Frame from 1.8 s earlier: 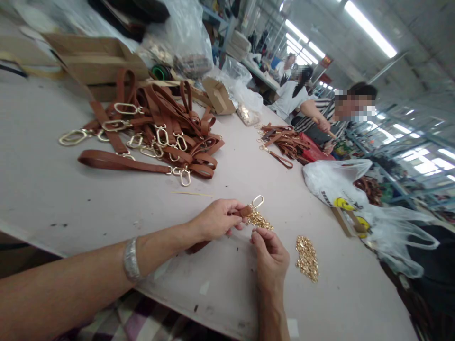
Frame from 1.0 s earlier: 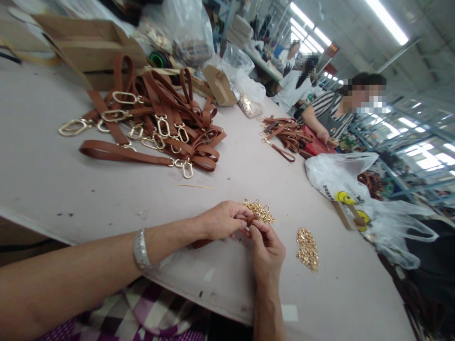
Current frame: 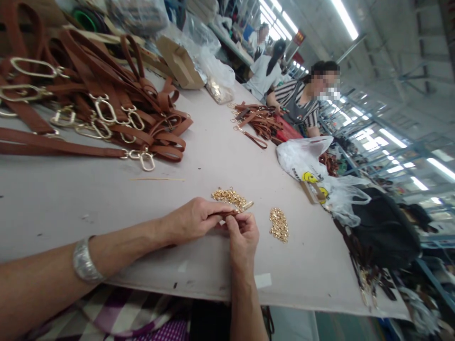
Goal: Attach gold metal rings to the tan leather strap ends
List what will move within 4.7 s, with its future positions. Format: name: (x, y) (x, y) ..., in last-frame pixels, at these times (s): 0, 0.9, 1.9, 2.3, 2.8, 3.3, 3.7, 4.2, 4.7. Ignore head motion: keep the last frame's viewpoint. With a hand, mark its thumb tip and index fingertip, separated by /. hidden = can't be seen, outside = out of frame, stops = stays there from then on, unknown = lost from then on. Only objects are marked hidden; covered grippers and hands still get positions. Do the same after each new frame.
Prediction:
tan leather strap with gold clasp: (213, 220) (197, 231) (192, 234) (199, 228) (199, 232) (198, 241) (195, 247) (198, 241) (202, 236)
left hand: (222, 221)/(238, 218) (227, 223)/(228, 217) (221, 221)/(223, 222) (216, 216)/(221, 220) (218, 219)/(225, 221) (221, 222)/(223, 225) (225, 226)/(225, 226) (221, 224)/(224, 228) (225, 224)/(235, 223)
right hand: (230, 216)/(235, 221) (273, 232)/(270, 230) (246, 231)/(244, 228) (226, 223)/(222, 219) (228, 221)/(229, 220) (229, 219)/(237, 215) (226, 226)/(233, 224) (221, 228)/(221, 216) (228, 226)/(227, 216)

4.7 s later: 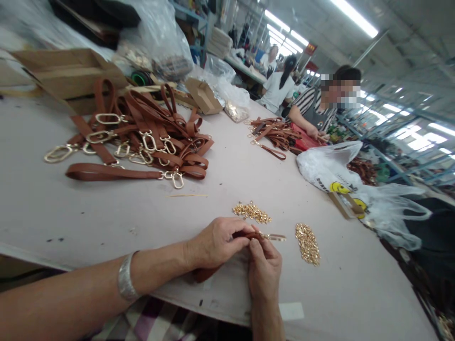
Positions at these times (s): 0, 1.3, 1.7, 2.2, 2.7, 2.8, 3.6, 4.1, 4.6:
tan leather strap with gold clasp: (119, 173) (146, 196) (221, 221) (225, 217) (233, 217) (234, 218) (246, 215) (229, 235) (235, 245)
left hand: (250, 241)/(260, 240) (173, 200)/(174, 197) (241, 222)/(248, 210) (248, 208)/(249, 202) (251, 214)/(257, 208) (251, 216)/(258, 210) (256, 217)/(267, 212) (255, 216)/(255, 226) (255, 232)/(260, 230)
right hand: (253, 242)/(251, 232) (290, 286)/(291, 276) (250, 221)/(245, 219) (247, 217)/(241, 214) (258, 212)/(255, 213) (257, 212)/(254, 212) (258, 212)/(263, 217) (302, 236)/(295, 228) (304, 237)/(300, 235)

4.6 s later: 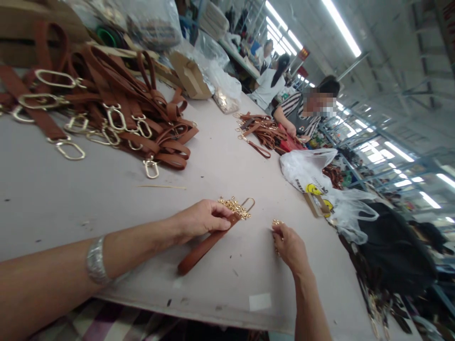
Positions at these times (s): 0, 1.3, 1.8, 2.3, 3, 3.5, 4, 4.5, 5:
tan leather strap with gold clasp: hidden (159, 160) (157, 152) (153, 195) (157, 207) stops
tan leather strap with gold clasp: hidden hidden hidden hidden (149, 158) (163, 231) (177, 293) (172, 301) (181, 296)
left hand: (232, 229)/(237, 226) (226, 232)/(233, 232) (149, 155)/(165, 155) (141, 214)/(155, 220) (144, 172)/(150, 176) (200, 221)/(210, 222) (222, 252)/(229, 253) (221, 253)/(221, 276) (225, 260)/(219, 284)
right hand: (277, 233)/(274, 230) (234, 231)/(250, 223) unknown

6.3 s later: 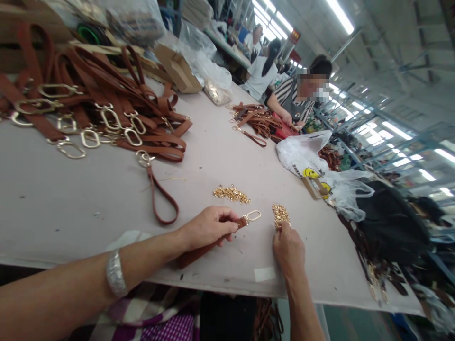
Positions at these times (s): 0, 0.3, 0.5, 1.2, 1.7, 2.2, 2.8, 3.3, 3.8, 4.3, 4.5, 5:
tan leather strap with gold clasp: (161, 196) (161, 196) (161, 196) (161, 196) (161, 196) (132, 205) (186, 217) (206, 211) (213, 217) (210, 217) (210, 216) (217, 215)
tan leather strap with gold clasp: (212, 241) (211, 240) (210, 239) (213, 241) (241, 272) hidden hidden hidden hidden hidden hidden hidden
left hand: (240, 226)/(240, 228) (234, 226)/(236, 230) (231, 227)/(235, 231) (229, 228)/(238, 230) (205, 201)/(196, 196) (156, 180)/(155, 171) (216, 195)/(223, 198) (224, 203)/(230, 201) (229, 210)/(240, 208) (227, 210)/(238, 207) (227, 209)/(238, 207) (231, 211)/(241, 207)
right hand: (281, 232)/(277, 225) (262, 230)/(266, 225) (241, 233)/(245, 226) (241, 232)/(244, 229) (269, 268)/(274, 258) (269, 264)/(270, 253) (237, 210)/(238, 202) (237, 211)/(236, 207) (233, 210)/(234, 207) (233, 210)/(232, 206) (233, 210)/(232, 209) (240, 210)/(245, 210)

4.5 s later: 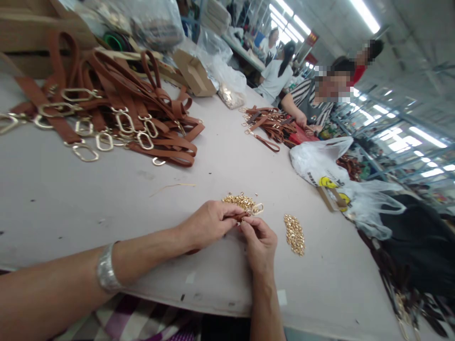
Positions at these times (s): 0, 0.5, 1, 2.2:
tan leather strap with gold clasp: (219, 227) (227, 227) (212, 245) (214, 238)
left hand: (238, 222)/(250, 221) (242, 225)/(253, 220) (244, 223)/(239, 234) (231, 227)/(235, 231)
right hand: (244, 223)/(242, 221) (251, 224)/(256, 224) (301, 255)/(301, 251) (243, 236)/(241, 236)

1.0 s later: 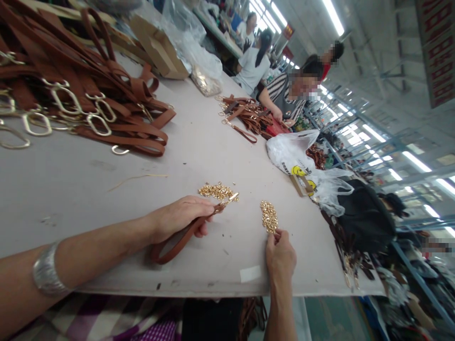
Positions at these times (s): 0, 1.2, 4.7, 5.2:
pile of tan leather straps: (75, 90) (75, 90) (48, 113) (49, 157)
left hand: (219, 211)/(215, 221) (207, 216)/(211, 220) (33, 80)/(53, 87) outside/(6, 119)
right hand: (274, 235)/(275, 232) (219, 223)/(217, 224) unknown

